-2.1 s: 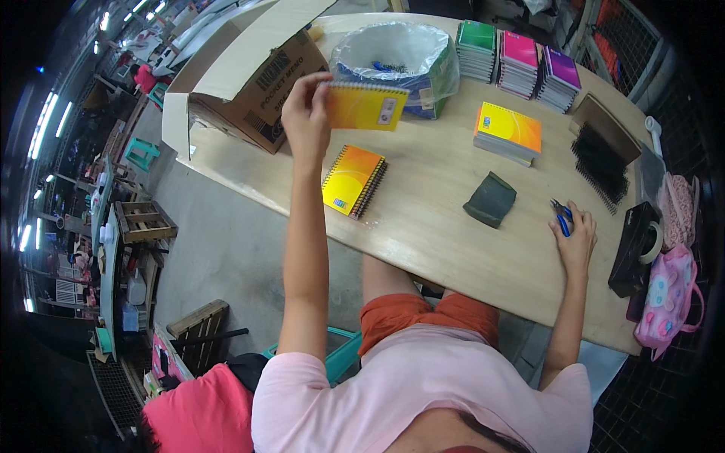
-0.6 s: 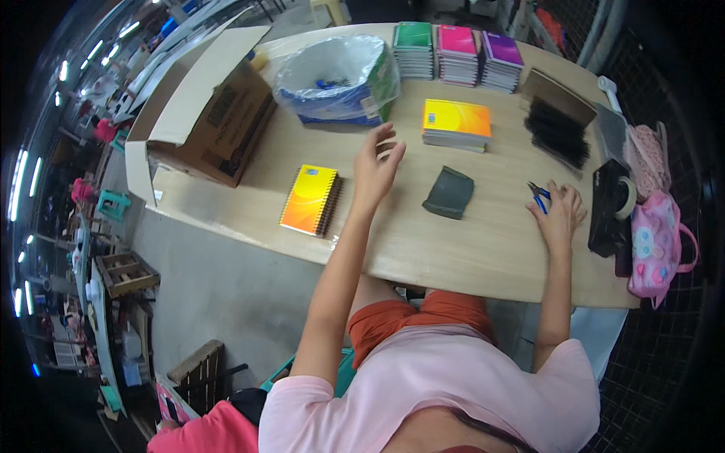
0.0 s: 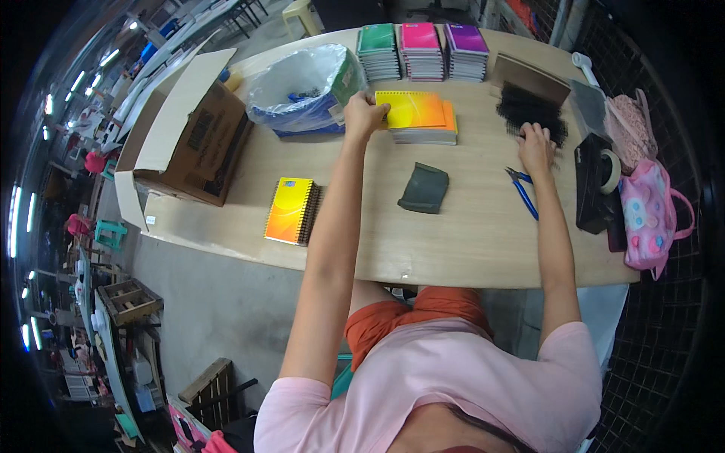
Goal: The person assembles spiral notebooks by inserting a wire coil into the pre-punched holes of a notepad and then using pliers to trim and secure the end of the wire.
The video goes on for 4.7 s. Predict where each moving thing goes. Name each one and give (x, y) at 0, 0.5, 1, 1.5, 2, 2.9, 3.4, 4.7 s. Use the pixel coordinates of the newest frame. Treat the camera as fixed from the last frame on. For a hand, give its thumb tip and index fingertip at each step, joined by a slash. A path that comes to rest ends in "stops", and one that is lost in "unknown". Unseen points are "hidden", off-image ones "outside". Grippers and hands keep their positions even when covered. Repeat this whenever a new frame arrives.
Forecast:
yellow-orange notebook: (410, 110) (392, 218) (411, 225) (412, 225) (414, 223) (415, 224) (412, 226) (416, 233)
dark green curved rubber pad: (425, 188) (425, 188) (425, 188) (425, 188) (425, 188) (425, 188) (431, 185) (424, 207)
black wire coil: hidden (535, 134) (476, 212) (476, 209) (478, 214) (477, 212) (476, 223) (451, 235)
left hand: (388, 106)/(378, 107) (370, 234)/(376, 212) (398, 224)/(396, 217) (399, 223)/(396, 218) (400, 221)/(396, 219) (399, 223)/(399, 218) (416, 228)/(395, 218) (390, 223)/(372, 207)
right hand: (520, 139)/(524, 132) (536, 134)/(530, 121) (461, 213)/(454, 203) (460, 221)/(454, 212) (460, 222)/(457, 215) (443, 223)/(447, 209) (436, 200)/(429, 181) (426, 205)/(420, 206)

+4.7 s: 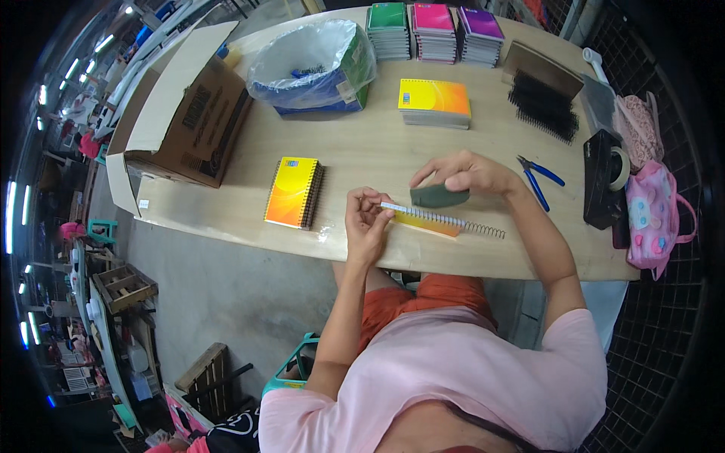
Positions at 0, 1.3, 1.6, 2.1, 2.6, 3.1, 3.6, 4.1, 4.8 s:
yellow-orange notebook: (421, 221) (424, 217) (423, 224) (424, 236) (421, 233) (420, 238) (416, 226) (417, 212) (418, 243)
blue-handled pliers: (535, 174) (528, 174) (456, 184) (423, 180) (417, 195) (423, 185) (430, 179) (465, 195) (437, 198)
dark green curved rubber pad: (438, 196) (404, 169) stops
black wire coil: (458, 223) (434, 200) (432, 207) (434, 219) (431, 214) (434, 222) (426, 207) (441, 193) (426, 233)
left hand: (392, 210)/(374, 193) (392, 206)/(368, 178) (391, 207)/(368, 180) (394, 213)/(372, 183) (394, 212)/(367, 182) (393, 213)/(367, 182) (389, 209)/(356, 181) (441, 267)/(447, 247) (404, 212)/(405, 185)
right hand: (434, 192)/(425, 193) (527, 188)/(533, 165) (468, 194)/(463, 166) (424, 192)/(403, 184) (429, 204)/(416, 185) (426, 196)/(406, 187) (433, 187)/(427, 165) (436, 218)/(450, 194) (445, 210)/(447, 179)

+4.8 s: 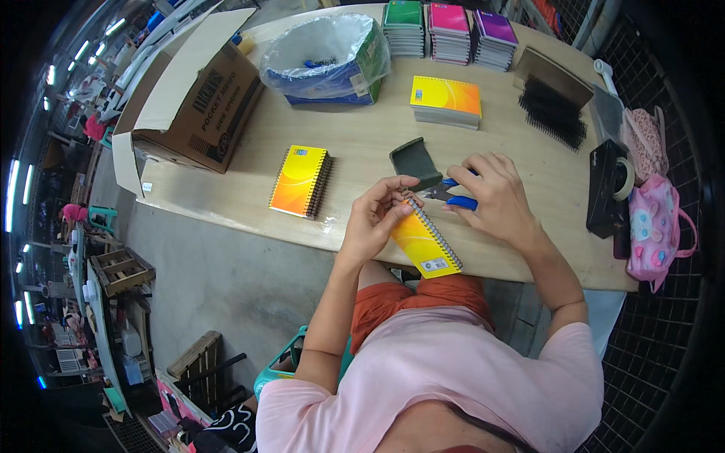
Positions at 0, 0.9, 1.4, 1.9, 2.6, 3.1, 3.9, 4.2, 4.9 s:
yellow-orange notebook: (423, 238) (421, 248) (421, 240) (418, 235) (358, 56) (293, 124) (295, 175) stops
blue-handled pliers: (446, 193) (443, 196) (441, 189) (441, 200) (521, 170) (518, 171) (523, 177) (523, 177) (514, 172)
black wire coil: (432, 229) (434, 237) (431, 228) (430, 221) (357, 31) (286, 93) (266, 165) (276, 161) (282, 174)
left hand: (410, 206)/(413, 179) (413, 213)/(414, 185) (410, 206)/(403, 182) (408, 204)/(401, 183) (318, 33)/(313, 26) (251, 91)/(265, 84) (269, 171)/(268, 158) (273, 168)/(273, 156) (312, 146)/(301, 124)
right hand: (451, 206)/(456, 176) (454, 200)/(452, 185) (453, 193)/(439, 165) (442, 213)/(437, 187) (515, 179)/(524, 159) (515, 181)/(526, 157) (441, 207)/(450, 159) (465, 203)/(472, 165) (511, 187)/(517, 158)

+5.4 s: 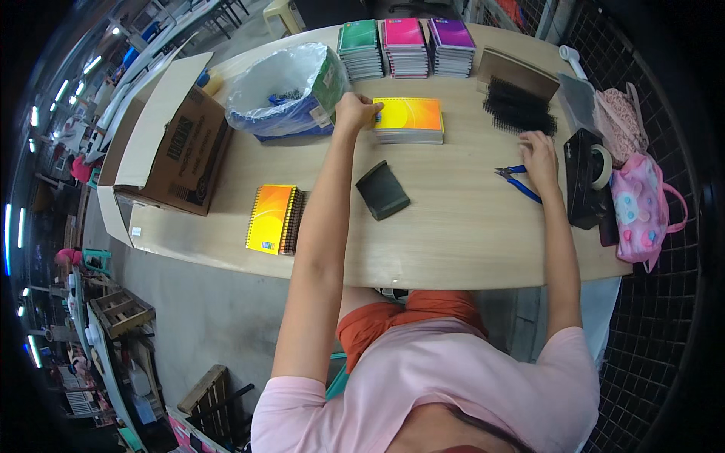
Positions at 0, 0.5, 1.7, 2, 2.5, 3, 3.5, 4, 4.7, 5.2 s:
yellow-orange notebook: (408, 113) (396, 113) (396, 231) (397, 230) (396, 231) (409, 225) (405, 226) (407, 231) (405, 238) (411, 228)
dark green curved rubber pad: (383, 190) (383, 190) (383, 190) (383, 190) (383, 190) (383, 190) (383, 190) (383, 190) (414, 174) (457, 205)
black wire coil: hidden (518, 134) (459, 211) (462, 209) (461, 222) (464, 217) (463, 214) (465, 225) (459, 239) (473, 230)
left hand: (381, 106)/(369, 107) (373, 106)/(363, 106) (379, 231)/(377, 221) (381, 230)/(377, 221) (380, 229)/(377, 222) (387, 229)/(382, 221) (392, 227)/(387, 219) (392, 233)/(387, 224) (396, 237)/(384, 227) (411, 227)/(393, 216)
right hand: (520, 150)/(520, 136) (516, 135)/(517, 129) (448, 212)/(441, 205) (446, 216)/(440, 208) (444, 229)/(440, 219) (434, 223)/(434, 211) (435, 223)/(435, 214) (396, 216)/(362, 158) (419, 195)/(405, 165) (472, 211)/(443, 210)

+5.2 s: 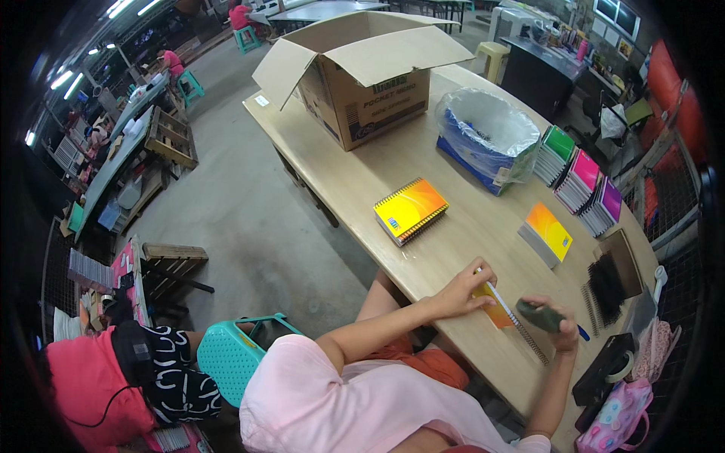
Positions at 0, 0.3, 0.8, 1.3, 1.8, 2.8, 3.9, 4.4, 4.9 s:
yellow-orange notebook: (493, 305) (490, 307) (499, 308) (489, 303) (488, 304) (493, 306) (480, 312) (474, 321) (485, 309)
blue-handled pliers: (582, 332) (582, 332) (582, 332) (582, 332) (582, 332) (582, 332) (531, 290) (515, 289) (537, 290)
dark green curved rubber pad: (540, 315) (520, 314) (521, 310) (521, 310) (512, 297) (505, 281) (525, 263) stops
black wire coil: (529, 340) (519, 337) (529, 344) (514, 333) (500, 317) (503, 305) (497, 307) (490, 315) (501, 300)
left hand: (494, 304)/(491, 286) (490, 306)/(487, 288) (497, 306)/(494, 286) (490, 300)/(487, 282) (475, 280)/(477, 268) (478, 284)/(479, 267) (475, 282)/(472, 241) (472, 288)/(468, 246) (476, 282)/(466, 237)
right hand: (547, 326)/(525, 311) (543, 324)/(518, 312) (536, 312)/(522, 301) (542, 316)/(523, 303) (521, 305)/(509, 293) (507, 291)/(504, 276) (525, 305)/(541, 283) (502, 300)/(507, 282) (522, 296)/(535, 273)

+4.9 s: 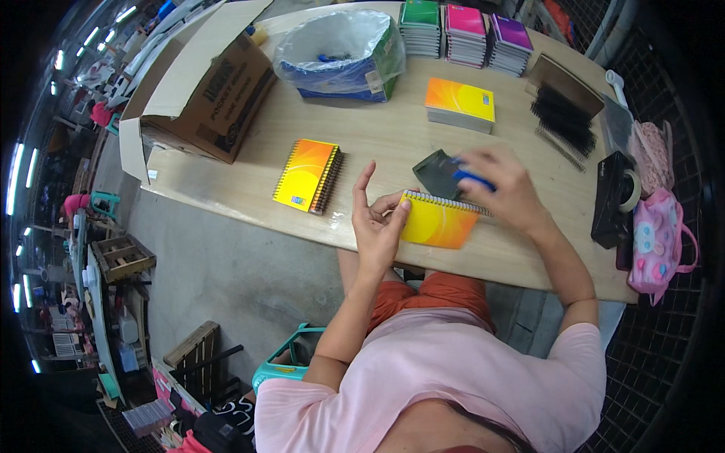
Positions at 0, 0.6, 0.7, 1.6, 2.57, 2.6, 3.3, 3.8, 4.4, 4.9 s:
yellow-orange notebook: (437, 222) (428, 218) (426, 227) (426, 242) (427, 237) (428, 237) (378, 25) (366, 41) (291, 149) (306, 168)
blue-handled pliers: (469, 177) (474, 207) (464, 218) (447, 193) (451, 201) (453, 202) (504, 172) (503, 175) (496, 174) (496, 174)
black wire coil: (449, 203) (449, 201) (439, 204) (438, 230) (439, 224) (440, 224) (374, 5) (354, 25) (277, 149) (285, 168)
left hand: (408, 203)/(370, 166) (428, 214)/(414, 185) (420, 197)/(410, 169) (415, 209)/(417, 182) (416, 206)/(410, 185) (417, 206)/(411, 185) (338, 13)/(332, 10) (322, 49)/(339, 41) (283, 180)/(295, 165) (319, 208)/(312, 190)
right hand: (466, 187)/(465, 154) (451, 224)/(462, 196) (445, 230)/(456, 203) (458, 199)/(452, 180) (454, 209)/(450, 185) (454, 213)/(450, 189) (502, 177)/(503, 153) (499, 188)/(500, 162) (495, 189)/(496, 162) (494, 190)/(494, 163)

